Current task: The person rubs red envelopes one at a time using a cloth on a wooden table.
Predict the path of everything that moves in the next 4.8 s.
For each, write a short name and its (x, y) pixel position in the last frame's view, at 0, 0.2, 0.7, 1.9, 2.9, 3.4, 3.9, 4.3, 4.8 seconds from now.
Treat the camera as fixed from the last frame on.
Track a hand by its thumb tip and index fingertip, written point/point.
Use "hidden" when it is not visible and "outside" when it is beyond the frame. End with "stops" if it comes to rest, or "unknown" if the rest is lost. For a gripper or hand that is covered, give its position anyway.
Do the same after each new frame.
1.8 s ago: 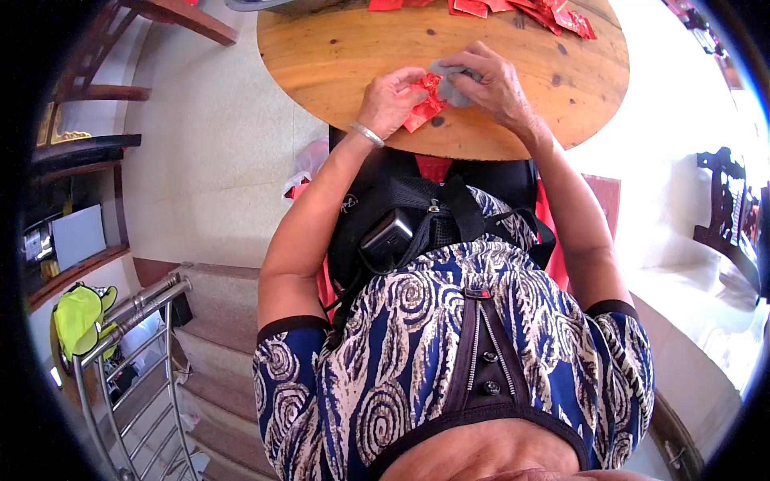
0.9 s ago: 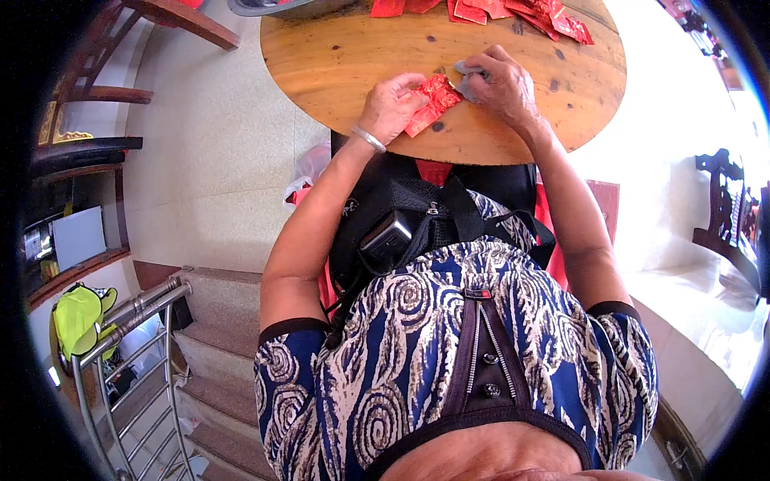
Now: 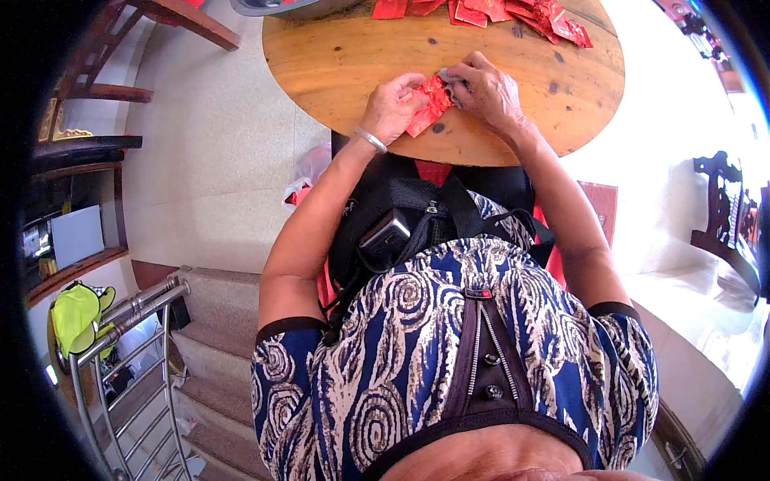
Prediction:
small gray cloth: (452, 85) (466, 77) (445, 87) (454, 84) (466, 80) (446, 86) (457, 84) (474, 79) (439, 87)
right hand: (455, 83)/(449, 73) (468, 74)/(464, 65) (452, 84)/(442, 72) (460, 79)/(453, 66) (472, 77)/(467, 66) (453, 82)/(443, 70) (465, 83)/(458, 71) (482, 74)/(478, 64) (449, 82)/(440, 69)

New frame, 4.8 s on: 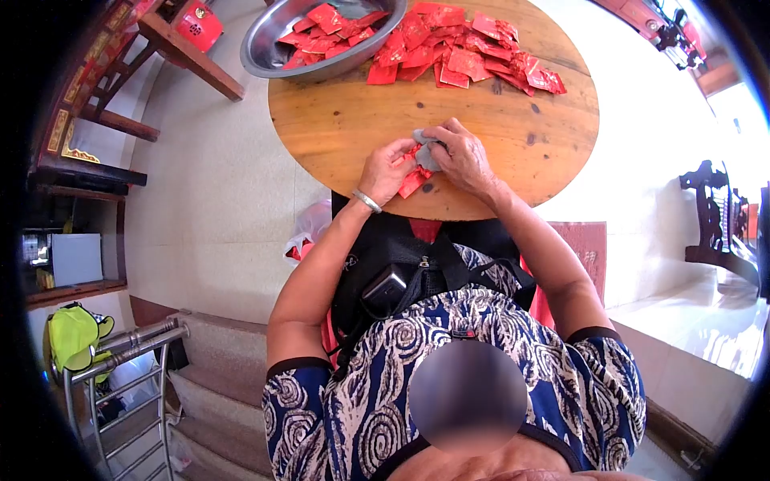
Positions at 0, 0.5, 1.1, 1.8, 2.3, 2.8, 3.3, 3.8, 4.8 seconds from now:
small gray cloth: (426, 150) (434, 148) (453, 138) (428, 153) (437, 153) (455, 142) (417, 165) (425, 159) (441, 150)
right hand: (435, 146)/(426, 134) (440, 146)/(435, 136) (462, 134)/(456, 123) (439, 148)/(430, 136) (446, 149)/(438, 137) (464, 138)/(460, 129) (425, 163)/(418, 150) (436, 152)/(429, 141) (447, 148)/(441, 136)

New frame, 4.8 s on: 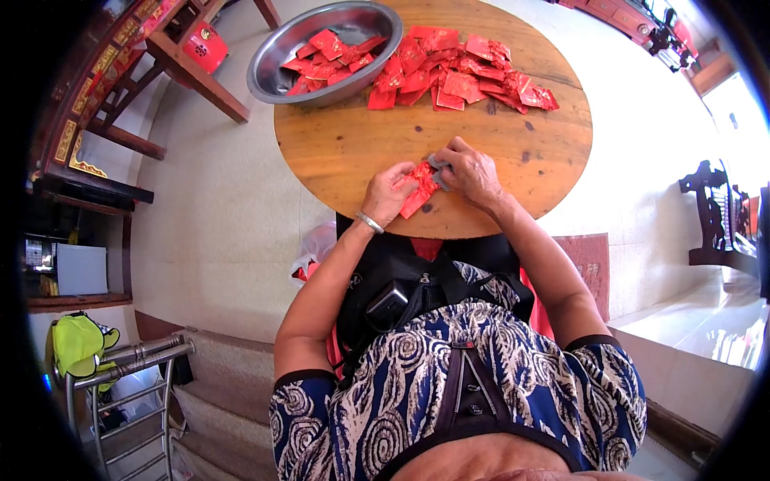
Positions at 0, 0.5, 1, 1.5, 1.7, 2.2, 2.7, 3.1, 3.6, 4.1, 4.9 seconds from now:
red envelope with gold print: (420, 189) (419, 189) (418, 190) (420, 187) (421, 187) (416, 190) (418, 189) (420, 188) (418, 190) (418, 190) (400, 159)
small gray cloth: (439, 172) (438, 169) (435, 172) (446, 163) (457, 158) (427, 174) (436, 173) (442, 166) (430, 169) (435, 167) (457, 164)
left hand: (416, 183)/(414, 167) (416, 181)/(415, 167) (416, 182)/(414, 167) (416, 184)/(414, 166) (417, 183)/(415, 166) (417, 182)/(417, 167) (418, 182)/(415, 166) (417, 184)/(414, 166) (417, 183)/(416, 166) (419, 184)/(417, 166) (394, 159)/(383, 145)
right hand: (445, 170)/(438, 158) (444, 165)/(436, 155) (442, 169)/(434, 157) (450, 162)/(445, 152) (463, 156)/(457, 146) (436, 171)/(429, 160) (441, 169)/(434, 158) (448, 163)/(443, 153) (437, 164)/(427, 155) (440, 167)/(432, 157) (440, 164)/(446, 153)

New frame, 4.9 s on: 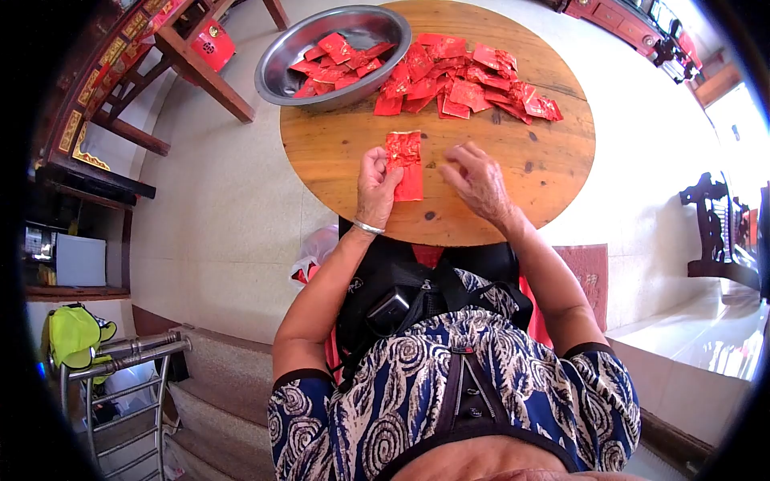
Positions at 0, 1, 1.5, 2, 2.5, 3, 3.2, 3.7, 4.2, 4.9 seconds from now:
red envelope with gold print: (404, 166) (431, 176) (427, 173) (433, 188) (434, 194) (416, 200) (421, 199) (433, 194) (423, 196) (423, 198)
small gray cloth: (461, 172) (470, 169) (475, 167) (463, 161) (457, 159) (419, 178) (423, 178) (448, 167) (421, 179) (429, 177)
left hand: (399, 165)/(389, 151) (401, 165)/(406, 170) (401, 169)/(403, 174) (410, 181)/(409, 186) (415, 186)/(412, 189) stops
right hand: (444, 172)/(450, 161) (448, 166)/(448, 164) (476, 154)/(480, 137) (464, 174)/(463, 158) (458, 162)/(456, 146) (427, 188)/(424, 176) (430, 188)/(430, 176) (452, 180)/(453, 167) (427, 186)/(426, 175) (436, 187)/(435, 175)

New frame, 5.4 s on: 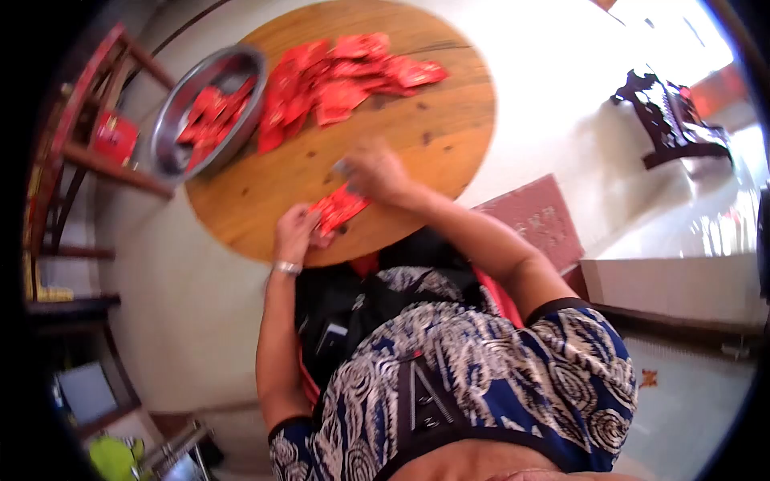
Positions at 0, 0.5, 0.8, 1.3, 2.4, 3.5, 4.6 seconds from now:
red envelope with gold print: (338, 208) (336, 209) (330, 213) (336, 207) (324, 201) (321, 204) (328, 196)
small gray cloth: (348, 176) (332, 189) (331, 202) (351, 180) (330, 188) (320, 196) (346, 167)
right hand: (356, 178)/(348, 170) (338, 181)/(329, 172) (336, 196)/(327, 187) (356, 174)/(346, 165) (339, 182)/(325, 175) (330, 189)/(312, 183) (352, 163)/(341, 156)

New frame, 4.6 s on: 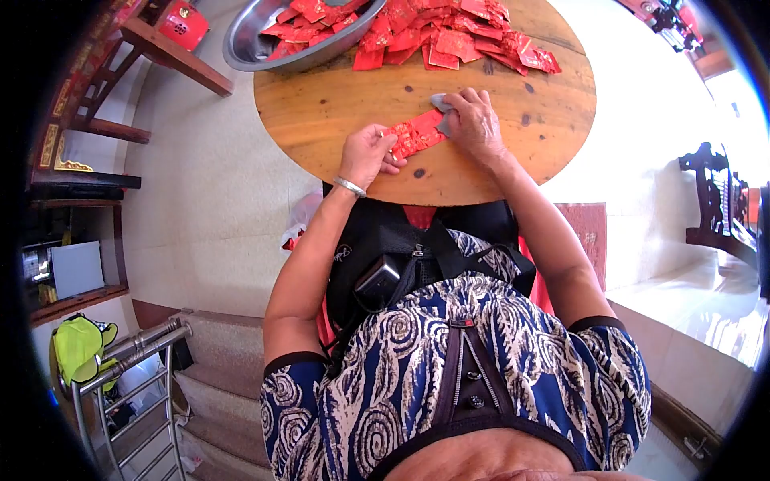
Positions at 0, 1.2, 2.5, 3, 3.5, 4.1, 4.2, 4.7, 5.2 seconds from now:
red envelope with gold print: (415, 135) (406, 140) (401, 143) (404, 140) (412, 137) (401, 141) (401, 141) (404, 141) (408, 139)
small gray cloth: (444, 114) (418, 127) (410, 132) (415, 127) (431, 119) (409, 133) (409, 133) (414, 128) (421, 125)
right hand: (452, 113)/(443, 102) (428, 127)/(416, 114) (420, 130)/(407, 116) (424, 128)/(416, 116) (441, 116)/(432, 107) (420, 131)/(407, 116) (420, 131)/(408, 117) (421, 131)/(415, 118) (432, 124)/(421, 113)

